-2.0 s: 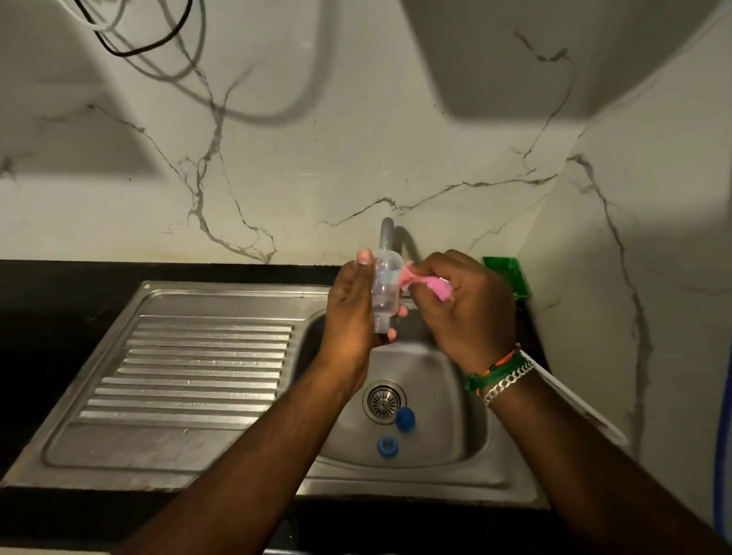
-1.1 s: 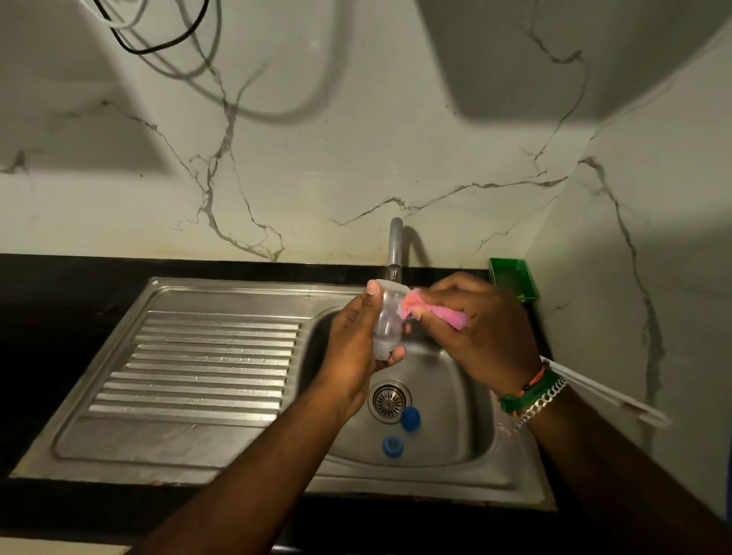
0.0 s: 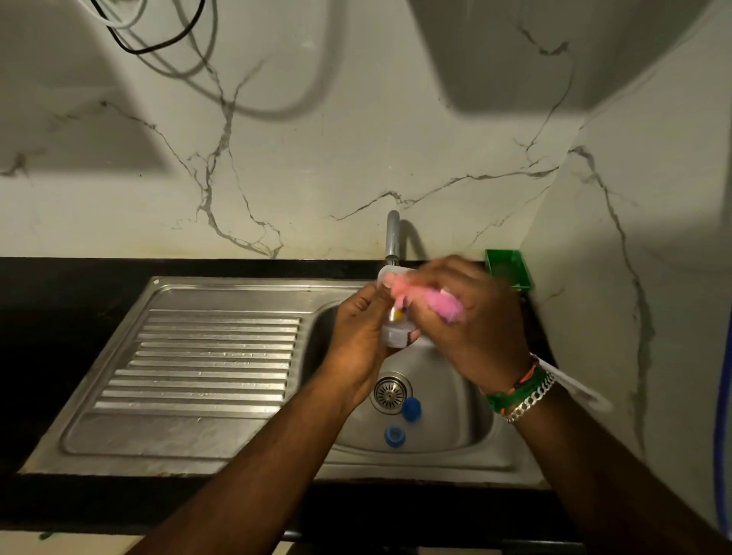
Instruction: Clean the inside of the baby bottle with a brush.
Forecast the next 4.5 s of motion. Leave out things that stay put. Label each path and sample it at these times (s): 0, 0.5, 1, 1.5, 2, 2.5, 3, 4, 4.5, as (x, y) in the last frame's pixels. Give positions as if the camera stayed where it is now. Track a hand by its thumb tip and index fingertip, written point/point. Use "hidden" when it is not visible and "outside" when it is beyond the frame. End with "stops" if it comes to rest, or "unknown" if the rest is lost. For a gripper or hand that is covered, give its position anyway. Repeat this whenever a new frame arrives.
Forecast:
clear plastic baby bottle: (397, 307) (405, 302) (410, 311) (408, 323) (392, 312) (400, 325) (387, 311) (387, 294) (391, 285)
pink sponge bottle brush with white handle: (480, 326) (517, 336) (504, 324) (501, 323) (472, 332) (498, 323) (513, 333) (462, 331) (475, 323)
left hand: (397, 283)/(411, 289) (377, 272)/(413, 286) (412, 281)/(409, 292) (401, 286)/(410, 304) (392, 269)/(409, 286) (386, 285)/(406, 304) (366, 277)/(402, 294) (374, 275)/(406, 283) (392, 266)/(389, 270)
right hand: (414, 294)/(401, 281) (448, 292)/(437, 277) (440, 287)/(424, 275) (437, 287)/(422, 276) (400, 294)/(391, 279) (423, 287)/(410, 280) (432, 292)/(423, 282) (426, 302)/(421, 284) (432, 302)/(440, 289)

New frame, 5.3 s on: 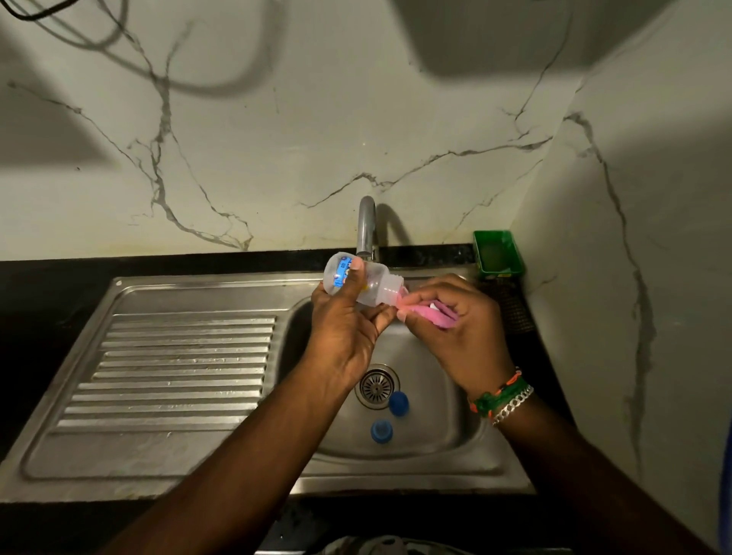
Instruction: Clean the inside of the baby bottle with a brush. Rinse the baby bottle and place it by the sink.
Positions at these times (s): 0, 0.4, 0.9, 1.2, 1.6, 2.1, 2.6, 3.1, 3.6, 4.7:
clear plastic baby bottle: (361, 280) (367, 288) (361, 295) (310, 265) (336, 305) (340, 320) (336, 295) (367, 293) (364, 289) (362, 278)
pink sponge bottle brush with white handle: (463, 327) (472, 320) (469, 332) (451, 302) (519, 359) (512, 357) stops
chrome tap handle: hidden hidden hidden hidden (372, 259) (372, 259) (374, 254) (377, 248) (377, 245) hidden
left hand: (365, 266)/(366, 270) (371, 273)/(365, 277) (364, 282)/(358, 280) (304, 249)/(303, 253) (314, 279)/(340, 303) (324, 300)/(351, 319) (324, 281)/(349, 294) (353, 279)/(379, 291) (350, 273)/(375, 286) (346, 266)/(363, 272)
right hand: (405, 312)/(406, 297) (405, 314)/(414, 292) (408, 312)/(406, 294) (455, 295)/(448, 288) (509, 367)/(517, 355) (448, 326)/(456, 299) (375, 289)/(379, 246) (369, 288)/(372, 248) (367, 284)/(371, 249) (369, 299)/(366, 267)

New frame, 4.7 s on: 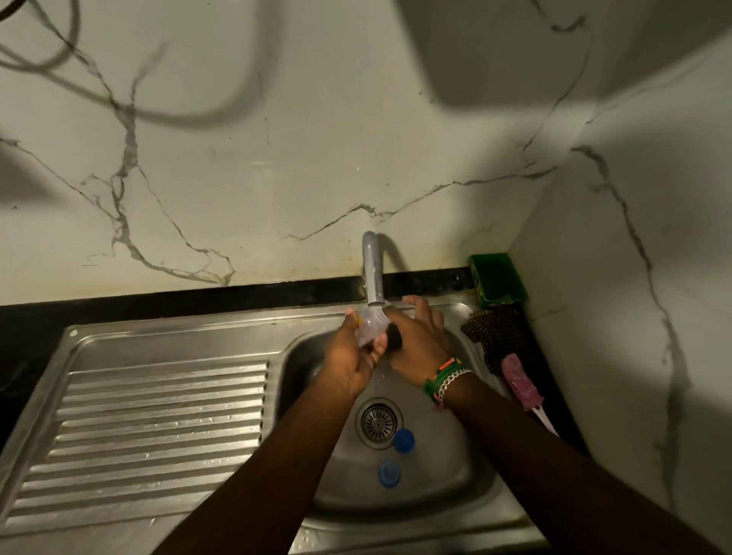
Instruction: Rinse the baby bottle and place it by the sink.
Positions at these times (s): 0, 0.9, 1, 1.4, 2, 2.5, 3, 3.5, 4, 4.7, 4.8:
clear plastic baby bottle: (371, 324) (363, 328) (370, 325) (368, 328) (368, 321) (388, 323) (389, 321) (370, 329) (378, 332) (375, 325) (363, 320)
left hand: (353, 311)/(371, 316) (358, 321)/(359, 316) (347, 316)/(370, 324) (348, 323)/(374, 323) (348, 311)/(372, 320) (388, 320)/(381, 305) (404, 323)/(384, 302) (368, 344)/(367, 311) (364, 323)/(369, 316) (349, 311)/(366, 319) (346, 309)/(362, 316)
right hand: (383, 351)/(376, 313) (372, 313)/(370, 327) (359, 333)/(359, 331) (369, 363)/(362, 321) (381, 349)/(372, 309) (402, 306)/(391, 327) (397, 309)/(381, 324) (373, 310)/(381, 315) (376, 311)/(384, 307) (390, 347)/(379, 309) (391, 349)/(375, 310)

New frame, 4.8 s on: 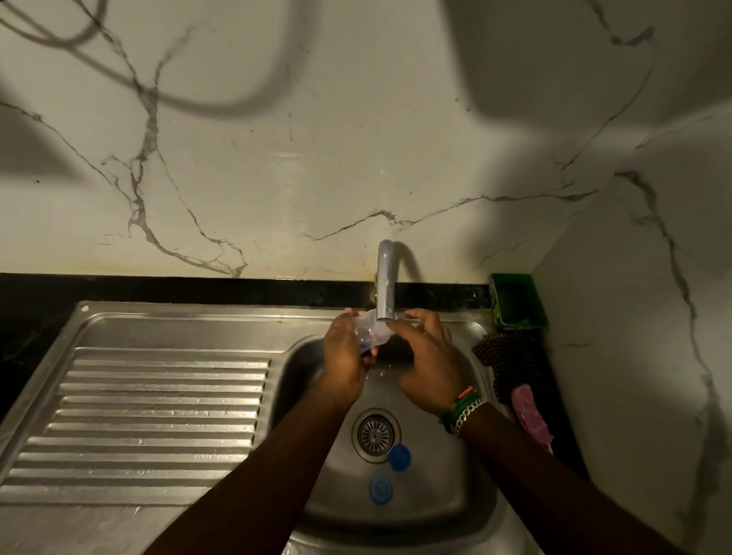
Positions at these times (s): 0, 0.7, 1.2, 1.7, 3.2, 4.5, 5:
clear plastic baby bottle: (371, 331) (381, 336) (385, 332) (386, 340) (370, 332) (366, 332) (381, 337)
left hand: (354, 318)/(369, 326) (361, 318)/(371, 321) (369, 314)/(377, 316) (406, 340)/(387, 314) (350, 309)/(366, 318) (350, 325)/(364, 336) unknown
right hand: (396, 367)/(384, 323) (387, 362)/(389, 326) (389, 369)/(380, 336) (401, 336)/(390, 344) (377, 322)/(377, 325) (360, 350)/(358, 336) (392, 362)/(386, 340)

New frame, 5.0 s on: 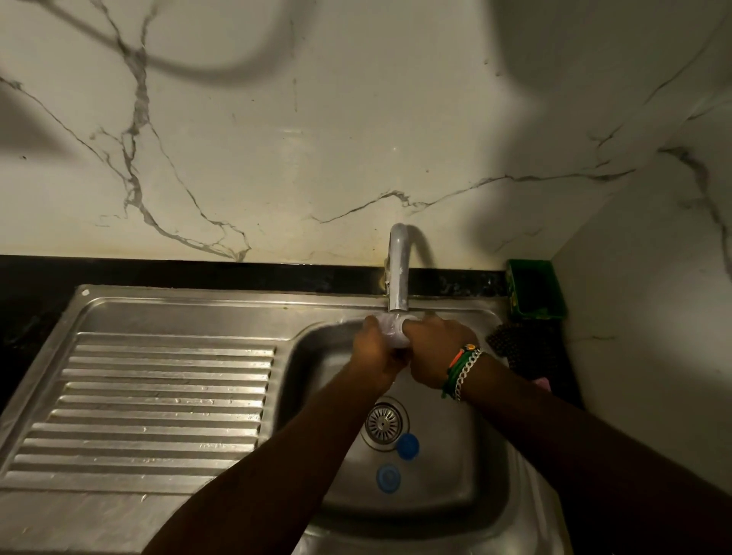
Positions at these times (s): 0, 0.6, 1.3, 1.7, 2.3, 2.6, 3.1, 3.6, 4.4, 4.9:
clear plastic baby bottle: (392, 328) (384, 323) (394, 330) (373, 333) (360, 343) (368, 346) (370, 351) (322, 355) (95, 387) (81, 393)
right hand: (404, 355)/(398, 331) (399, 353)/(376, 317) (403, 352)/(390, 323) (417, 338)/(410, 335) (398, 307)/(390, 286) (407, 307)/(392, 277) (391, 370)/(376, 330) (308, 390)/(320, 357) (61, 424)/(81, 383) (261, 402)/(258, 403)

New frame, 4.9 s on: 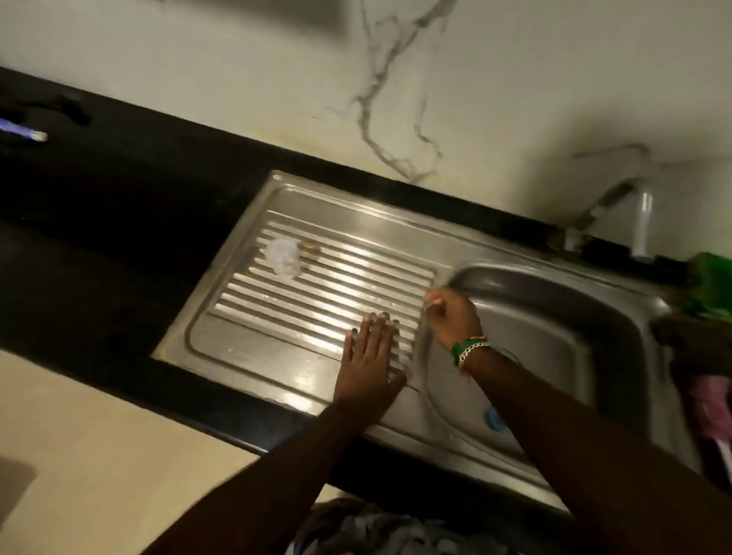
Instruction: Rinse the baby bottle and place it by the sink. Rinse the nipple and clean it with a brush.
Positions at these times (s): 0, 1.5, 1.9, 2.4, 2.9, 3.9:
bottle nipple with blue ring: (495, 419) (521, 317) (532, 302) (557, 302) (549, 287) (554, 289)
chrome tap handle: (572, 240) (572, 240) (587, 247) (599, 245) stops
left hand: (414, 375)/(394, 329) (577, 328)/(569, 300) (570, 305)/(575, 275) (608, 307)/(611, 283) (602, 300)/(593, 271) (594, 267)/(611, 288)
right hand: (442, 316)/(436, 317) (570, 328)/(563, 311) (578, 286)/(591, 245) (608, 303)/(597, 302) (625, 315)/(609, 303) (602, 323)/(607, 292)

